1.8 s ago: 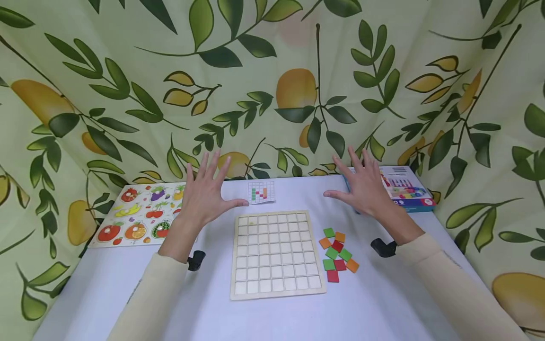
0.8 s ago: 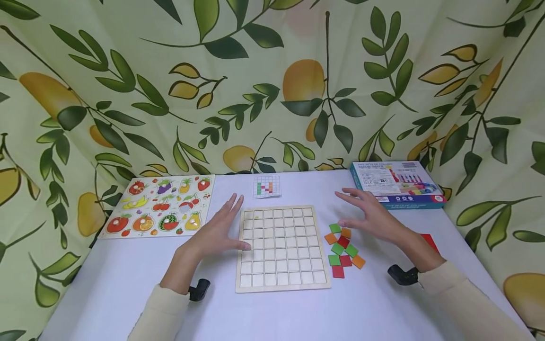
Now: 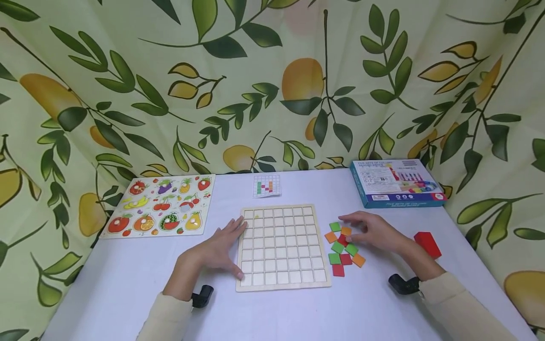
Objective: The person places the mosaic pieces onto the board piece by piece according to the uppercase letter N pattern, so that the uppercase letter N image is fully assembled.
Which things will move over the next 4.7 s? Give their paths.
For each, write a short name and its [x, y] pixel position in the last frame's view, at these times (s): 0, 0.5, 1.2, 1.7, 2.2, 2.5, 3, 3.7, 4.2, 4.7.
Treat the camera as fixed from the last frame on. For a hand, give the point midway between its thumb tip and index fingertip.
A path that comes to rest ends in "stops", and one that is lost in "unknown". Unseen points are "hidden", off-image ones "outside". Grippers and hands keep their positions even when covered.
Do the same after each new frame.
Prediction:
orange square tile: [346, 231] [346, 231] [346, 232] [345, 224] [328, 218] [309, 222] [293, 227] stops
right hand: [346, 230] [347, 236] [346, 236] [346, 228] [329, 220] [310, 225] [293, 229] stops

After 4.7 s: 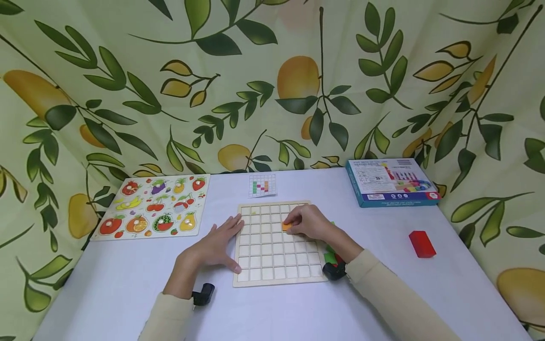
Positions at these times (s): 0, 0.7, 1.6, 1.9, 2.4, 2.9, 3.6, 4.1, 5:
orange square tile: [326, 236] [326, 236] [326, 236] [326, 236] [327, 237] [328, 237] [326, 236] [322, 232] [290, 233]
right hand: [287, 230] [288, 229] [333, 234] [330, 237] [327, 241] [328, 244] [327, 242] [323, 235] [292, 236]

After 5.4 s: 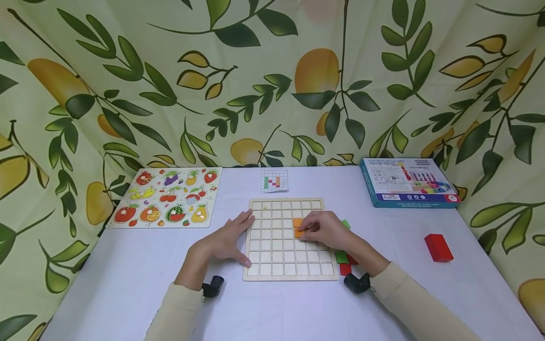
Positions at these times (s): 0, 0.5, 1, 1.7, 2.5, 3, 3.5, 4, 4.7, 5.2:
orange square tile: [367, 261] [367, 261] [367, 261] [367, 261] [367, 261] [367, 261] [367, 261] [367, 261] [368, 249] [348, 237]
right hand: [302, 238] [301, 238] [301, 239] [302, 241] [316, 236] [363, 248] [373, 265] [368, 267] [371, 256] [352, 242]

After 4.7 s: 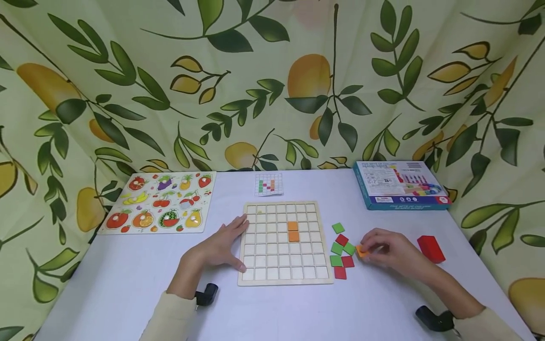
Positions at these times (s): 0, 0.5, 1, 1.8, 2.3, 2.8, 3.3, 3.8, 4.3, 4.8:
orange square tile: [362, 251] [342, 239] [310, 245] [295, 246] stops
right hand: [365, 258] [346, 244] [313, 249] [298, 253] [298, 254] [297, 254] [299, 253] [312, 251] [342, 247] [346, 245]

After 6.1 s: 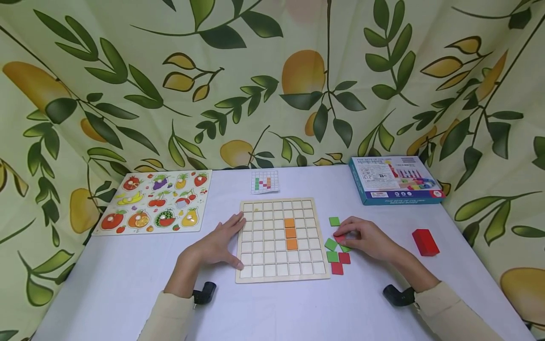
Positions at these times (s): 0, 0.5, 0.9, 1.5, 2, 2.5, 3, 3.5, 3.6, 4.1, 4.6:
red square tile: [340, 236] [341, 233] [335, 230] [315, 238] [296, 253] [294, 255] stops
right hand: [340, 241] [341, 236] [337, 234] [316, 243] [297, 259] [294, 262] stops

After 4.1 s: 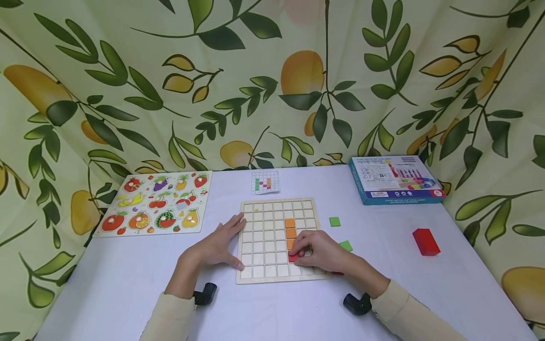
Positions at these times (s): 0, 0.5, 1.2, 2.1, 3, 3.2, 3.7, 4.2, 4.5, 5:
red square tile: [345, 258] [345, 258] [345, 258] [345, 258] [344, 257] [344, 257] [344, 256] [339, 251] [328, 247] [307, 247]
right hand: [294, 263] [294, 263] [317, 254] [349, 262] [347, 263] [348, 263] [348, 260] [342, 255] [333, 252] [309, 253]

